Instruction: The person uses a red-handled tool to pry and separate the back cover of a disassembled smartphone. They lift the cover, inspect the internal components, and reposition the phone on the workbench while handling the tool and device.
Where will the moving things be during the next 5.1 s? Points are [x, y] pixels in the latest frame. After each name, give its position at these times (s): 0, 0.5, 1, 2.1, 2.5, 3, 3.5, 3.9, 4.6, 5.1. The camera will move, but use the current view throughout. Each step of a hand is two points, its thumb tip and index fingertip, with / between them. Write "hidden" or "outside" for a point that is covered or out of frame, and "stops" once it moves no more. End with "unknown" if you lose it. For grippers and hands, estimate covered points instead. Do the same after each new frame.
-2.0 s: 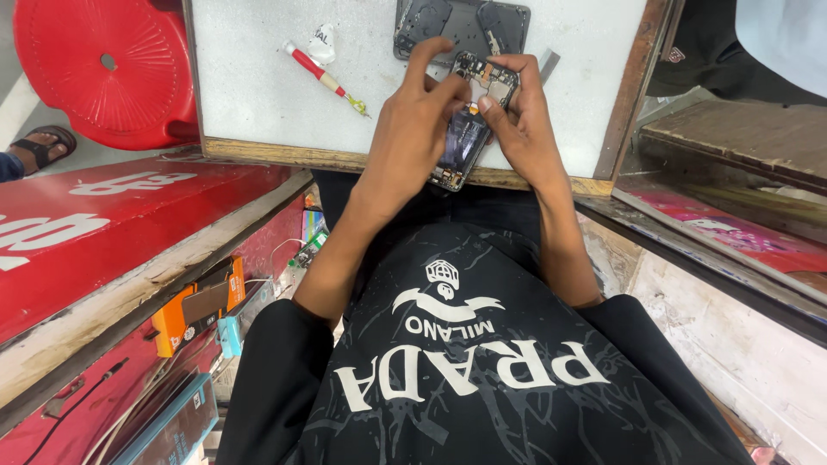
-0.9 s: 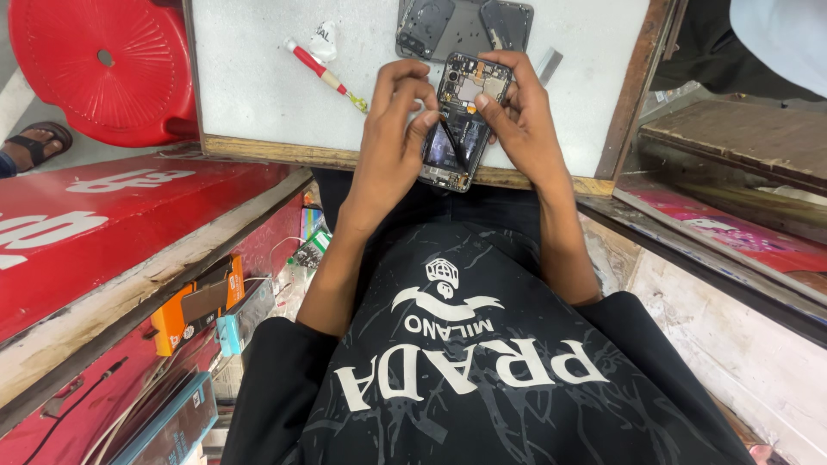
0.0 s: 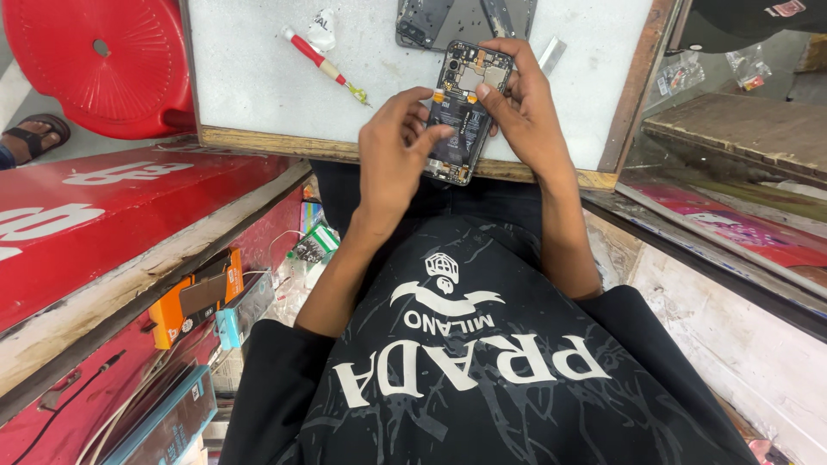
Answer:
opened smartphone: [465, 114] [469, 113] [477, 102] [474, 105] [492, 86] [494, 95] [478, 103] [475, 101] [473, 92] [473, 95]
black flex cable with orange connector: [437, 121] [442, 117] [444, 109] [410, 53] [405, 46] [405, 46] [395, 38] [376, 41] stops
left hand: [452, 129]/[432, 96] [443, 117]/[442, 105] [444, 117]/[446, 94] [406, 48]/[401, 42] [435, 110]/[436, 92] [404, 78]/[401, 69] [405, 50]/[393, 64] [400, 78]/[399, 66] [426, 147]/[420, 136] [427, 139]/[422, 134]
right hand: [477, 86]/[484, 46] [480, 88]/[493, 50] [490, 80]/[508, 43] [492, 82]/[505, 42] [517, 69]/[534, 18] [516, 71]/[536, 22] [501, 79]/[516, 32] [503, 78]/[518, 35] [506, 74]/[528, 33] [507, 76]/[530, 34]

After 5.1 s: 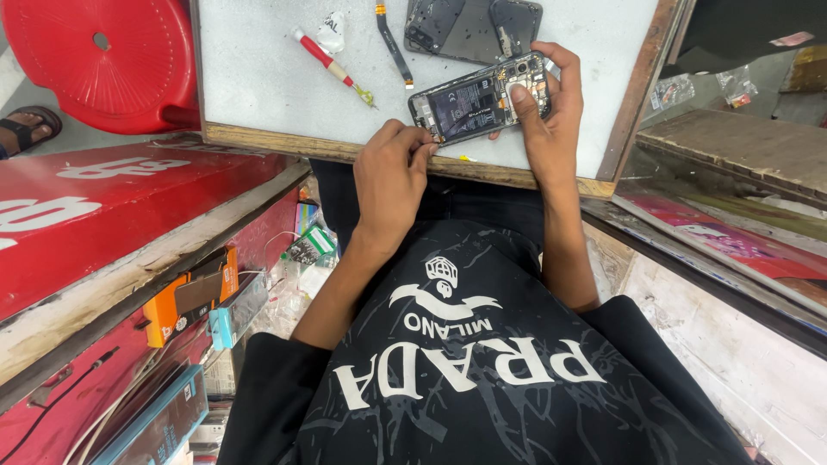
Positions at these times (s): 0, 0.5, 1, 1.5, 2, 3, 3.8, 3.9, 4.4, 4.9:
opened smartphone: [478, 101] [479, 100] [484, 102] [504, 88] [547, 79] [629, 66] [501, 109] [497, 110] [496, 106] [501, 103]
left hand: [432, 143]/[427, 138] [431, 149]/[428, 139] [437, 156]/[433, 149] [445, 147]/[444, 135] [458, 131]/[463, 124] [520, 81]/[513, 64] [451, 62]/[450, 40] [451, 72]/[449, 50] [464, 72]/[459, 57] [468, 73]/[464, 61]
right hand: [512, 84]/[535, 44] [513, 85]/[536, 48] [524, 83]/[523, 44] [516, 86]/[537, 17] [560, 70]/[577, 23] [655, 57]/[700, 4] [494, 99]/[512, 65] [492, 93]/[512, 67] [491, 93]/[516, 60] [493, 92]/[520, 65]

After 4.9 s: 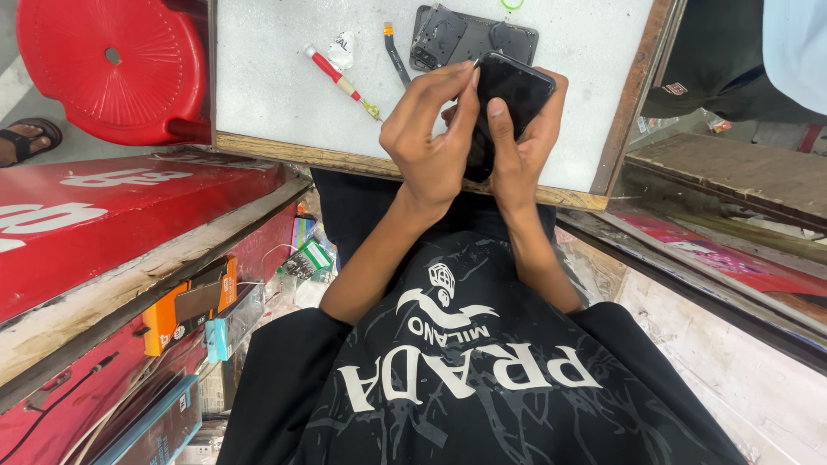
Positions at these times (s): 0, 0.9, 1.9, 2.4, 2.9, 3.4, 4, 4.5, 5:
opened smartphone: [501, 111] [500, 119] [495, 107] [493, 114] [501, 115] [503, 122] [503, 123] [501, 125] [525, 151]
thin metal pry blade: [476, 63] [478, 66] [447, 72] [475, 72] [479, 80] [473, 80] [472, 82] [471, 95] [480, 149]
left hand: [472, 82]/[468, 70] [474, 75]/[474, 63] [446, 81]/[443, 66] [463, 82]/[465, 65] [458, 97]/[471, 74] [459, 89]/[471, 76] [459, 86]/[468, 79] [457, 98]/[462, 87] [462, 162]/[467, 151]
right hand: [494, 101]/[520, 77] [505, 108]/[523, 89] [497, 94]/[516, 75] [493, 103]/[513, 82] [492, 102]/[516, 75] [492, 105]/[512, 81] [491, 106]/[508, 81] [490, 121]/[516, 102] [510, 159]/[532, 135]

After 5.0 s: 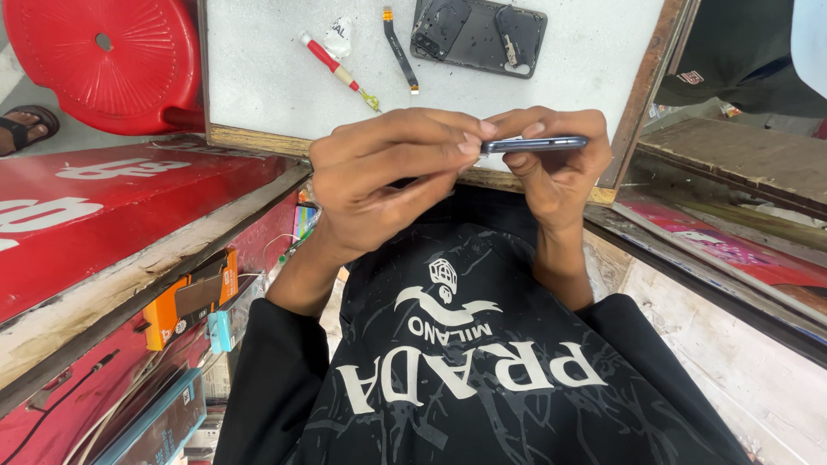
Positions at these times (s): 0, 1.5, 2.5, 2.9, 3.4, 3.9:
opened smartphone: [532, 146] [534, 128] [529, 123] [533, 117] [548, 100] [510, 91]
thin metal pry blade: [483, 147] [493, 109] [493, 106] [486, 98] [467, 123] hidden
left hand: [465, 160]/[469, 151] [485, 127]/[479, 112] [484, 118]/[480, 105] [477, 114]/[470, 97] [464, 118]/[468, 111] [458, 112]/[489, 124]
right hand: [516, 155]/[540, 128] [538, 102]/[553, 83] [541, 99]/[554, 80] [539, 92]/[550, 82] [550, 66]/[564, 45] [549, 63]/[547, 28]

